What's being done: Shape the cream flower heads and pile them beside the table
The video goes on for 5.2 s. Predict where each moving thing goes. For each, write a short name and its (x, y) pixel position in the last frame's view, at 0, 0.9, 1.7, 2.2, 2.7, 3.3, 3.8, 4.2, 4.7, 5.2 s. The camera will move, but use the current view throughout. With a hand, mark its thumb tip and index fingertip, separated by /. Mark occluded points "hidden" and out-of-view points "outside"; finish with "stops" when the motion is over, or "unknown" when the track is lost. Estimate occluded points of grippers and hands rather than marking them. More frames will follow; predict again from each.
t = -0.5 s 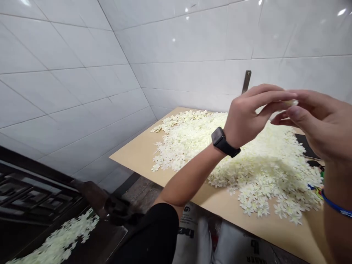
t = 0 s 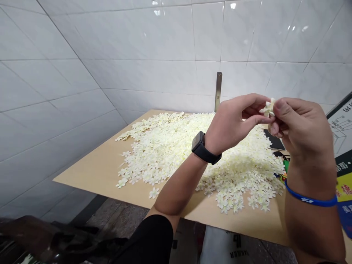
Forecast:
cream fabric flower head: (268, 108) (260, 111) (252, 105) (252, 108) (259, 106) (260, 98) (264, 100) (251, 97) (261, 103) (261, 105)
left hand: (276, 114)/(274, 110) (275, 119)/(254, 131) (260, 103)/(247, 123) (267, 106)/(258, 112) (255, 106)/(260, 104) (262, 106)/(259, 102) (260, 106)/(259, 104) (248, 101)/(251, 101) (260, 106)/(262, 106) (262, 106)/(261, 107)
right hand: (273, 99)/(273, 122) (269, 103)/(268, 133) (249, 113)/(247, 97) (252, 114)/(251, 94) (255, 107)/(256, 90) (264, 101)/(270, 98) (266, 100)/(264, 101) (259, 102)/(263, 103) (265, 103)/(263, 104) (265, 102)/(263, 106)

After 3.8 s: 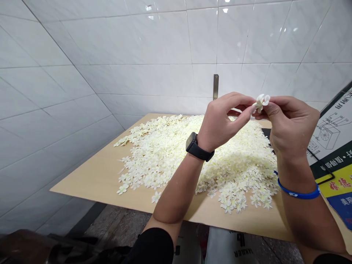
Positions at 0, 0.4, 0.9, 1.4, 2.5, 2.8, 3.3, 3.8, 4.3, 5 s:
cream fabric flower head: (262, 102) (249, 99) (259, 104) (259, 107) (254, 106) (255, 107) (255, 110) (255, 112) (252, 112) (246, 106)
left hand: (258, 108)/(257, 106) (246, 103)/(249, 103) (258, 108)/(260, 108) (260, 107)/(259, 109) (258, 106)/(255, 108) (260, 106)/(256, 109) (267, 109)/(254, 114) (262, 109)/(252, 115) (259, 106)/(248, 112) (248, 102)/(242, 108)
right hand: (263, 102)/(261, 103) (256, 104)/(261, 104) (263, 104)/(260, 105) (263, 104)/(261, 108) (255, 105)/(254, 107) (258, 106)/(256, 107) (259, 108)/(254, 111) (256, 109)/(256, 114) (255, 107)/(257, 111) (252, 109)/(252, 107)

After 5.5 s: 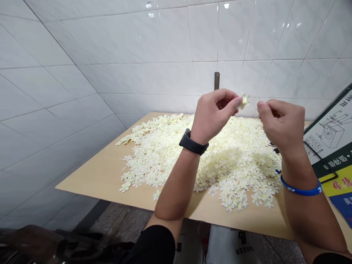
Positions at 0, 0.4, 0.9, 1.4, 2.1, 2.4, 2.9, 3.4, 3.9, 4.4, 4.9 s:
cream fabric flower head: (244, 101) (245, 103) (252, 109) (254, 111) (256, 114) (257, 112) (261, 102) (258, 104) (259, 105) (260, 106) (257, 99)
left hand: (247, 96)/(239, 105) (247, 101)/(243, 107) (260, 103)/(252, 109) (260, 106)/(254, 111) (261, 109)/(256, 114) (266, 109)/(257, 113) (262, 112)/(269, 97) (269, 103)/(256, 110) (270, 105)/(250, 118) (275, 110)/(262, 108) (259, 100)/(254, 96)
right hand: (258, 105)/(258, 118) (248, 109)/(249, 107) (253, 107)/(253, 109) (252, 111)/(255, 111) (255, 112)/(258, 114) (256, 113)/(258, 111) (261, 103)/(256, 108) (257, 109)/(254, 125) (258, 104)/(260, 125) (269, 100)/(269, 130) (257, 103)/(262, 99)

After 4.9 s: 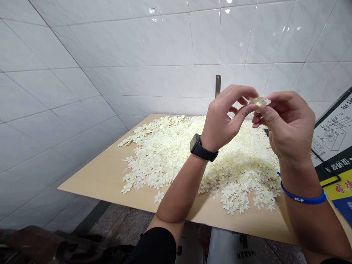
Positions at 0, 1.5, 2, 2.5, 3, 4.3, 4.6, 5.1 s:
cream fabric flower head: (259, 103) (256, 109) (257, 110) (256, 105) (254, 108) (247, 104) (249, 107) (251, 110)
left hand: (262, 104)/(256, 100) (259, 103)/(252, 110) (256, 100)/(250, 108) (244, 108)/(247, 107) (251, 107)/(252, 107) (252, 103)/(247, 104) (254, 106)/(249, 106) (257, 109)/(252, 108)
right hand: (259, 107)/(264, 103) (252, 116)/(256, 114) (255, 114)/(258, 113) (256, 109)/(257, 110) (254, 109)/(255, 113) (262, 107)/(262, 110) (251, 113)/(252, 110) (255, 112)/(254, 113)

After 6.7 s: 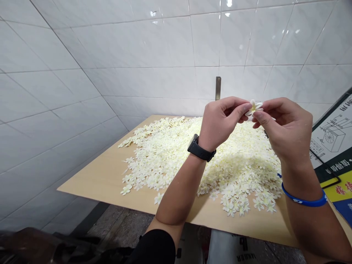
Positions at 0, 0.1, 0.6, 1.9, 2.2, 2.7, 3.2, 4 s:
cream fabric flower head: (254, 109) (254, 109) (256, 108) (283, 96) (282, 96) (280, 98) (260, 105) (252, 112)
left hand: (258, 103)/(254, 109) (258, 103)/(252, 109) (263, 104)/(250, 114) (248, 105)/(250, 102) (256, 103)/(249, 108) (247, 101)/(246, 100) (249, 103)/(247, 98) (259, 104)/(251, 109)
right hand: (253, 112)/(257, 111) (253, 112)/(257, 111) (258, 109)/(256, 111) (288, 95)/(286, 98) (285, 96)/(286, 99) (282, 97)/(281, 101) (262, 104)/(264, 108) (253, 112)/(258, 119)

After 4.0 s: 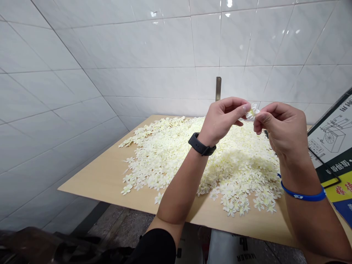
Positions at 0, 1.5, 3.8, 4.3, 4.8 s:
cream fabric flower head: (252, 112) (252, 109) (123, 145) hidden hidden
left hand: (259, 104)/(251, 109) (256, 108)/(248, 111) (128, 144)/(126, 147) unknown
right hand: (253, 111)/(258, 119) (254, 112)/(253, 108) (283, 193)/(283, 188) (274, 194)/(274, 183) (284, 193)/(278, 183)

